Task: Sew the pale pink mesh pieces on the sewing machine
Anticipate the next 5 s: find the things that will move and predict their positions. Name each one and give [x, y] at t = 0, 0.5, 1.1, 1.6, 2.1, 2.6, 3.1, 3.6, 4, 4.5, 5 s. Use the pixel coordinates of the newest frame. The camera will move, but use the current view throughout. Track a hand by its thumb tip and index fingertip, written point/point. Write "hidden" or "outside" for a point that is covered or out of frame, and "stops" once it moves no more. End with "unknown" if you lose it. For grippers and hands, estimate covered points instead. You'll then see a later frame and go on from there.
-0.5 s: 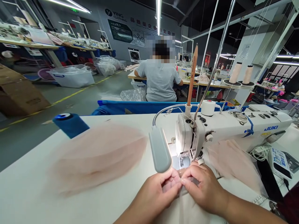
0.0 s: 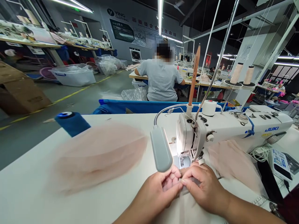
pale pink mesh piece: [183, 193] [182, 189] [184, 182] [185, 180] [183, 181] [185, 169] [183, 182] [183, 182] [184, 170] [183, 184] [183, 183]
left hand: [182, 183]/[176, 185] [178, 176]/[176, 184] [177, 178]/[182, 181] [178, 178]/[183, 173] [173, 190]/[177, 193] [179, 172]/[178, 182] [177, 186]/[179, 198] [171, 183]/[179, 188] [173, 169]/[181, 171] [177, 180]/[179, 191] [171, 181]/[179, 189]
right hand: [186, 179]/[186, 186] [186, 173]/[187, 179] [190, 173]/[183, 178] [189, 167]/[183, 170] [190, 188]/[188, 191] [193, 165]/[192, 173] [184, 199]/[193, 196] [181, 208]/[189, 189] [193, 168]/[186, 173] [191, 189]/[190, 194] [191, 188]/[190, 189]

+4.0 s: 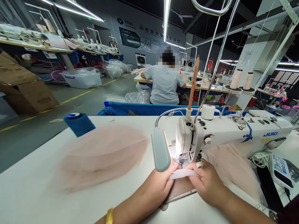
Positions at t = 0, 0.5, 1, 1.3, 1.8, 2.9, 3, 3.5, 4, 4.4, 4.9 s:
pale pink mesh piece: [182, 174] [181, 187] [182, 186] [181, 186] [181, 180] [179, 169] [177, 182] [182, 185] stops
left hand: [171, 172]/[179, 175] [175, 183]/[177, 194] [169, 184]/[177, 193] [171, 185]/[177, 195] [175, 178]/[176, 189] [172, 174]/[176, 168] [176, 194]/[176, 188] [172, 182]/[173, 195] unknown
right hand: [191, 172]/[184, 176] [189, 193]/[188, 198] [189, 193]/[189, 193] [188, 191]/[186, 193] [188, 186]/[185, 188] [188, 181]/[182, 175] [187, 187]/[178, 182] [193, 186]/[188, 189] [198, 185]/[197, 190] [196, 190]/[194, 195] [193, 187]/[189, 187]

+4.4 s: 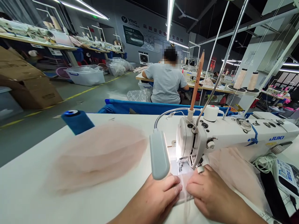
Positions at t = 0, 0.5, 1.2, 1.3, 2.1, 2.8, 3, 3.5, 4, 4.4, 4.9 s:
pale pink mesh piece: [184, 187] [183, 187] [179, 177] [179, 178] [180, 180] [181, 180] [180, 181] [182, 190] [182, 186] [181, 181] [180, 185]
left hand: [174, 190]/[180, 197] [173, 181]/[179, 187] [179, 177]/[177, 177] [178, 176]/[177, 178] [177, 176]/[178, 183] [178, 178]/[178, 184] [177, 175]/[177, 185] [174, 200]/[178, 211] [175, 187]/[178, 196] [175, 179]/[179, 186] [171, 196]/[174, 206]
right hand: [196, 194]/[194, 200] [193, 191]/[189, 191] [189, 172]/[188, 185] [188, 173]/[187, 186] [187, 175]/[188, 189] [188, 177]/[188, 187] [189, 176]/[190, 188] [180, 212]/[194, 205] [186, 194]/[192, 195] [185, 183]/[183, 189] [187, 193]/[189, 201]

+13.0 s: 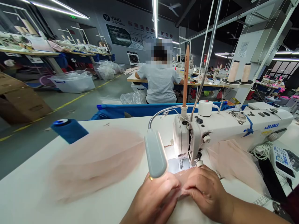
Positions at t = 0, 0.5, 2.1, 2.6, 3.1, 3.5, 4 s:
pale pink mesh piece: [182, 192] [181, 194] [180, 192] [194, 213] [189, 193] [187, 191] [188, 186]
left hand: [169, 189]/[177, 198] [170, 187]/[173, 202] [168, 187]/[172, 199] unknown
right hand: [185, 186]/[185, 193] [185, 189]/[183, 195] [187, 190]/[180, 198] [191, 207]/[196, 206] [188, 177]/[189, 179] [190, 178]/[183, 181] [191, 172]/[183, 174]

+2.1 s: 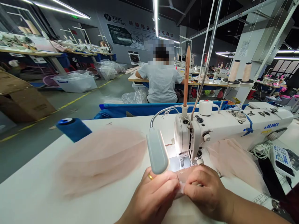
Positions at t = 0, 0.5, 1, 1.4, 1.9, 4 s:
pale pink mesh piece: [181, 190] [194, 209] [189, 191] [187, 189] [188, 184] [185, 183]
right hand: [188, 187]/[181, 195] [191, 204]/[196, 203] [189, 176]/[190, 177] [190, 176]/[184, 179] [191, 170]/[184, 172] [183, 201]/[192, 187]

